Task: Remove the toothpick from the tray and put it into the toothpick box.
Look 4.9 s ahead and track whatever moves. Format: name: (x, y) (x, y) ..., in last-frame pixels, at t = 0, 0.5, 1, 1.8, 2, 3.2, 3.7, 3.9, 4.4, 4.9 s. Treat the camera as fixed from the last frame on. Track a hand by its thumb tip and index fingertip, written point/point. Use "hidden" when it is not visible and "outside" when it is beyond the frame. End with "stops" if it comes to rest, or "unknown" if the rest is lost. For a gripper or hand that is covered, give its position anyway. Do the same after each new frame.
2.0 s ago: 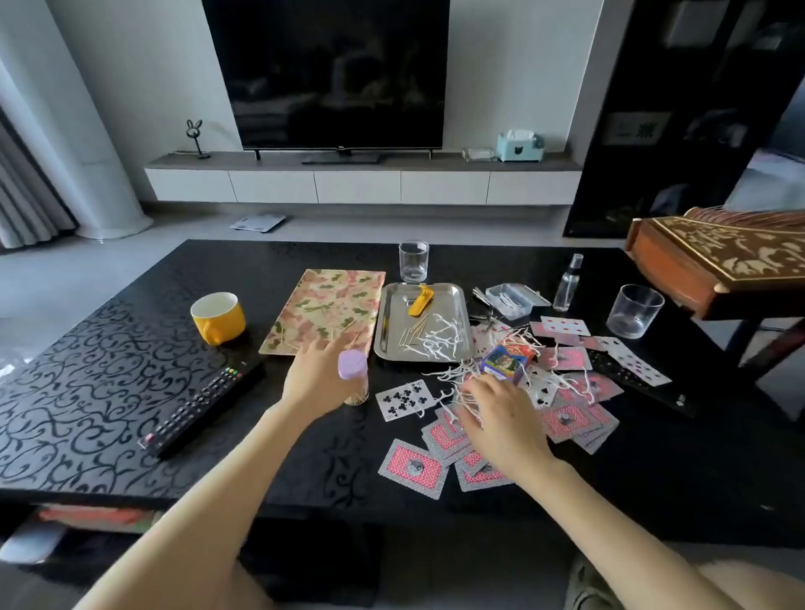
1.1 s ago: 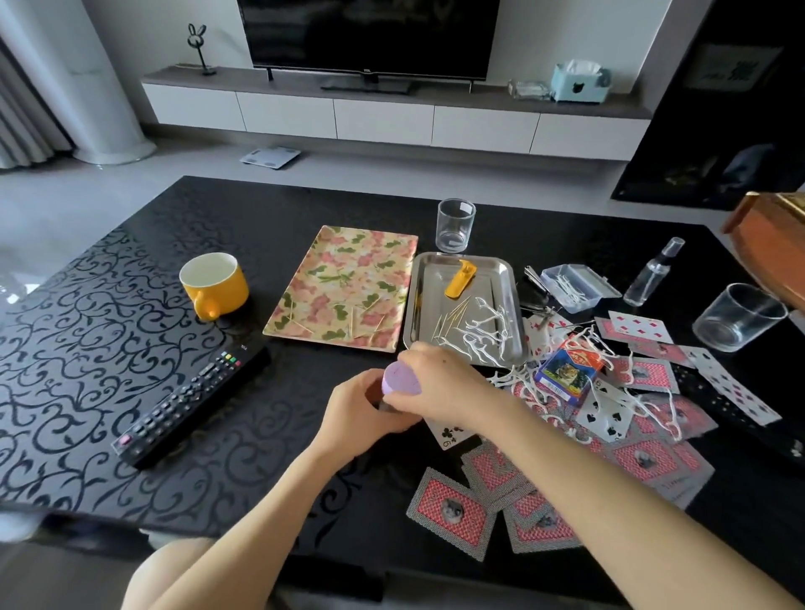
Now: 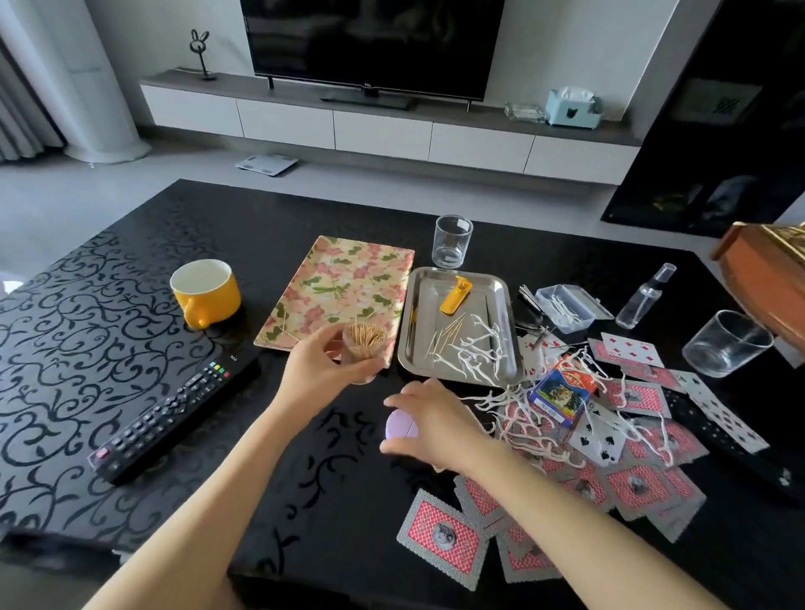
clear toothpick box: (364, 347) (376, 337) (379, 335) (390, 339) (387, 342) (409, 347) (394, 339) (392, 337) (387, 333) (385, 334)
bunch of wooden toothpicks: (445, 335) (437, 342) (437, 336) (410, 299) (403, 313) (418, 323) hidden hidden hidden hidden
few wooden toothpicks: hidden hidden hidden hidden hidden hidden (433, 306) (441, 314) (442, 327) (442, 330)
left hand: (384, 364)/(367, 335) (393, 347)/(368, 314) (397, 346)/(370, 312) (410, 351)/(383, 315) (410, 355)/(386, 322) (429, 367)/(412, 312) (416, 354)/(396, 299) (413, 350)/(385, 297) (407, 344)/(380, 305) (406, 342)/(378, 306)
right hand: (382, 434)/(388, 397) (425, 323)/(457, 336) (442, 336)/(442, 328) (402, 304)/(402, 315) (394, 330)/(394, 330) (416, 307)/(412, 312) (441, 310)/(437, 307) (442, 316)/(453, 313) (456, 326)/(459, 328) (439, 317)/(445, 318)

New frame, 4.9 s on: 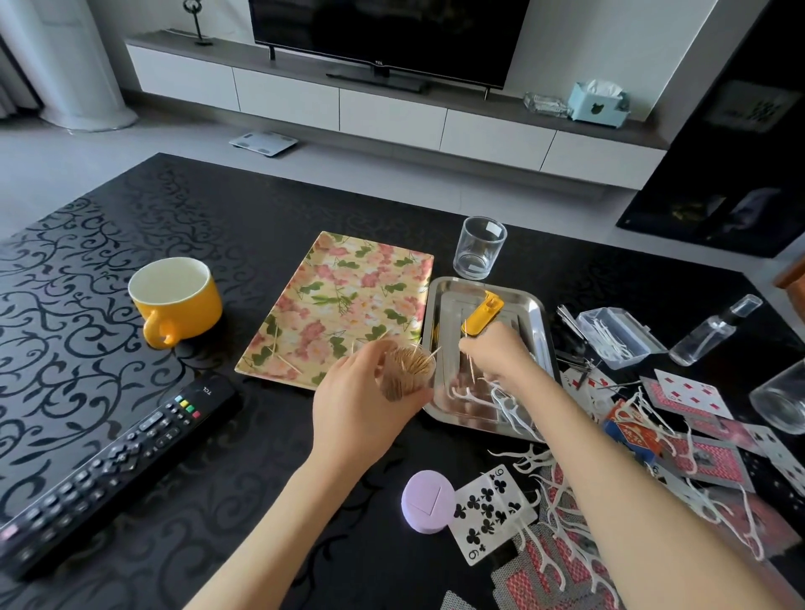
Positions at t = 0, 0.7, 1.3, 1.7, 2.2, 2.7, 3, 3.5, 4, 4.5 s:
clear toothpick box: (407, 374) (405, 376) (326, 361) (341, 363) (305, 350) (283, 337) (287, 340) (308, 352) (321, 360) (306, 352)
few wooden toothpicks: (470, 361) (413, 360) hidden hidden hidden hidden hidden hidden hidden hidden
few wooden toothpicks: (364, 355) (364, 355) (364, 355) (364, 355) (364, 355) (355, 366) (358, 343) (343, 288) (326, 324) hidden
left hand: (435, 387)/(399, 335) (433, 398)/(402, 353) (361, 381)/(323, 338) (366, 384)/(333, 335) (334, 364)/(296, 321) (313, 350)/(279, 315) (316, 354)/(281, 317) (337, 366)/(300, 323) (352, 379)/(319, 331) (328, 369)/(298, 328)
right hand: (466, 343)/(477, 347) (430, 358)/(416, 333) (327, 348)/(313, 323) (332, 310)/(334, 314) (362, 315)/(353, 309) (368, 364)/(375, 360) (388, 342)/(385, 360) (349, 293)/(350, 306) (334, 345)/(337, 351) (408, 294)/(418, 313)

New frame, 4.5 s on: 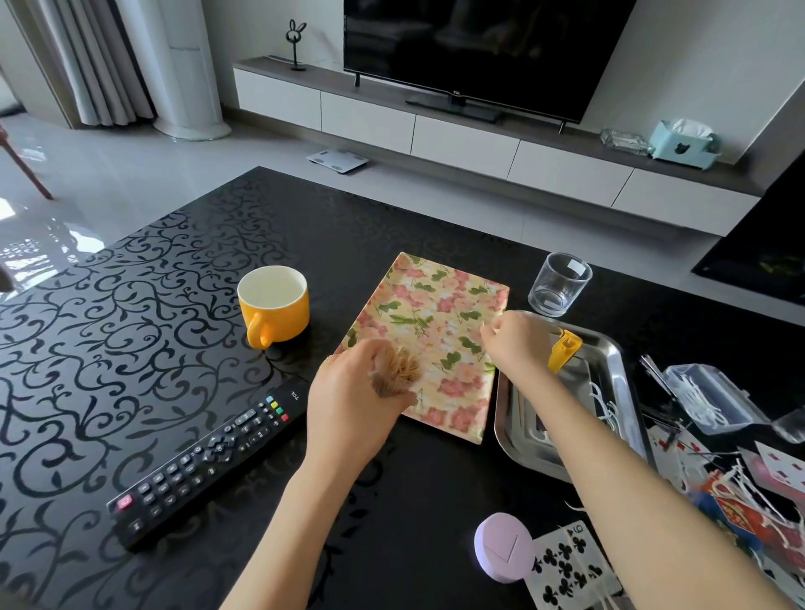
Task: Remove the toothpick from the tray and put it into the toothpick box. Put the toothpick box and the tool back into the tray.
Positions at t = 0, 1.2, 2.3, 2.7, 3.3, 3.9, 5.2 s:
clear toothpick box: (395, 372) (333, 341) (441, 397) (460, 397) (470, 396) (505, 373) (539, 318)
left hand: (415, 392)/(389, 348) (357, 360)/(329, 323) (472, 420)/(445, 386) (493, 423)/(464, 363) (496, 428)/(475, 369) (532, 408)/(513, 354) (575, 352)/(590, 331)
right hand: (487, 324)/(497, 345) (375, 363)/(381, 372) (433, 376)/(444, 352) (464, 355)/(468, 367) (484, 395)/(477, 337) (596, 368)/(563, 373) (692, 436)/(674, 397)

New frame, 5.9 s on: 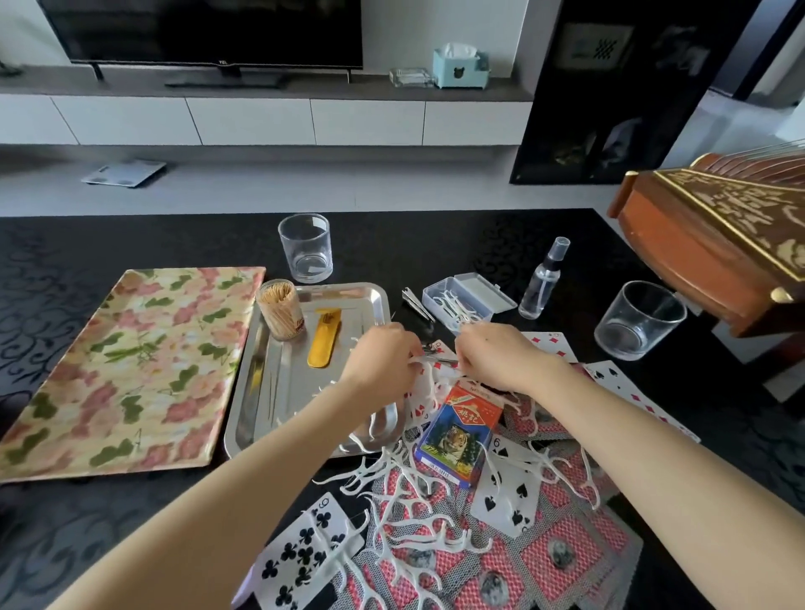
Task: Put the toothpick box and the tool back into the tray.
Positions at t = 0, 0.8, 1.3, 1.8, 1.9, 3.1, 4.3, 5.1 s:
yellow tool case: (323, 337) (323, 337) (323, 337) (323, 337) (323, 337) (348, 331) (401, 376) (395, 330)
bunch of thin metal picks: (438, 358) (482, 342) (416, 374) (370, 355) (364, 353) (388, 326) (435, 336) (440, 299)
left hand: (414, 350)/(421, 341) (441, 357)/(450, 343) (409, 385)/(410, 399) (360, 355)/(364, 353) (352, 352)/(355, 352) (347, 326)/(335, 358) (389, 408)/(386, 408) (397, 361)/(414, 326)
right hand: (474, 350)/(477, 365) (488, 353)/(496, 368) (427, 379)/(432, 385) (369, 348)/(360, 339) (358, 340)/(352, 341) (397, 312)/(388, 326) (439, 310)/(442, 327) (425, 295)/(426, 309)

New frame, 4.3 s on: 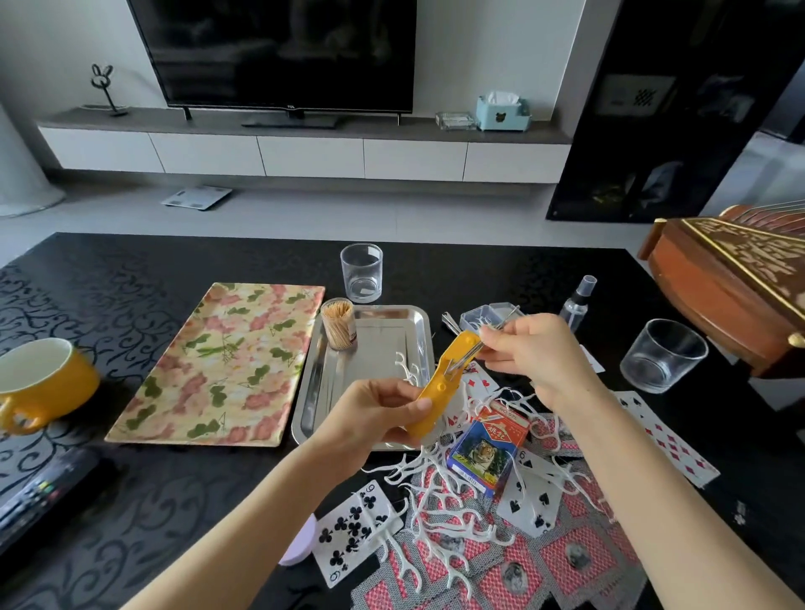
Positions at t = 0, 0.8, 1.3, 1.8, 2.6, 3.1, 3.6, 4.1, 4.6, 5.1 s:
yellow tool case: (443, 384) (440, 345) (444, 364) (447, 370) (457, 370) (461, 364) (461, 373) (453, 375) (444, 370) (424, 398)
bunch of thin metal picks: (472, 353) (479, 322) (479, 324) (486, 330) (495, 325) (492, 327) (479, 354) (467, 347) (446, 355) (445, 366)
left hand: (431, 408)/(429, 408) (441, 369)/(457, 342) (427, 316)/(471, 374) (439, 331)/(473, 382) (459, 359)/(479, 394) (461, 356)/(477, 386) (462, 376)/(471, 403) (456, 374)/(471, 401) (452, 374)/(467, 380) (435, 370)/(459, 398)
right hand: (477, 331)/(479, 346) (468, 317)/(468, 328) (465, 316)/(458, 328) (476, 323)/(472, 332) (487, 313)/(483, 327) (481, 314)/(479, 327) (463, 354)/(467, 367) (478, 303)/(464, 329) (449, 349)/(434, 335) (452, 355)/(448, 347)

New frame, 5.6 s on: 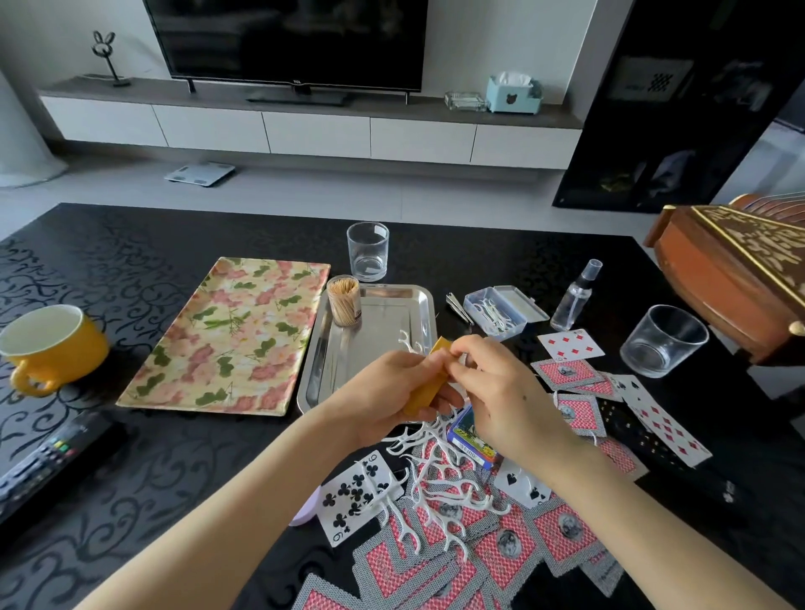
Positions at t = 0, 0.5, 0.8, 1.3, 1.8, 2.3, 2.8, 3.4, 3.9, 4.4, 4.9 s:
yellow tool case: (429, 377) (420, 365) (384, 334) (388, 299) stops
single wooden toothpick: (334, 368) (334, 368) (334, 368) (334, 368) (334, 368) hidden hidden hidden hidden (330, 275) hidden
single wooden toothpick: hidden hidden hidden hidden hidden hidden hidden hidden (443, 312) (364, 274) hidden
left hand: (446, 354)/(463, 379) (423, 352)/(440, 374) (364, 324)/(368, 348) (313, 318)/(324, 326) (311, 319)/(322, 327) (325, 363)/(326, 363) (351, 315)/(348, 327) (359, 319)/(365, 319) (349, 294)/(351, 298) (329, 260)/(328, 259) (343, 281)/(336, 283)
right hand: (459, 379)/(443, 362) (443, 347)/(438, 319) (409, 320)/(410, 323) (413, 291)/(422, 295) (396, 293)/(403, 288) (444, 334)/(448, 339) (457, 321)/(452, 311) (430, 322)/(433, 320) (463, 311)/(459, 309) (378, 264)/(372, 258) (352, 279)/(350, 275)

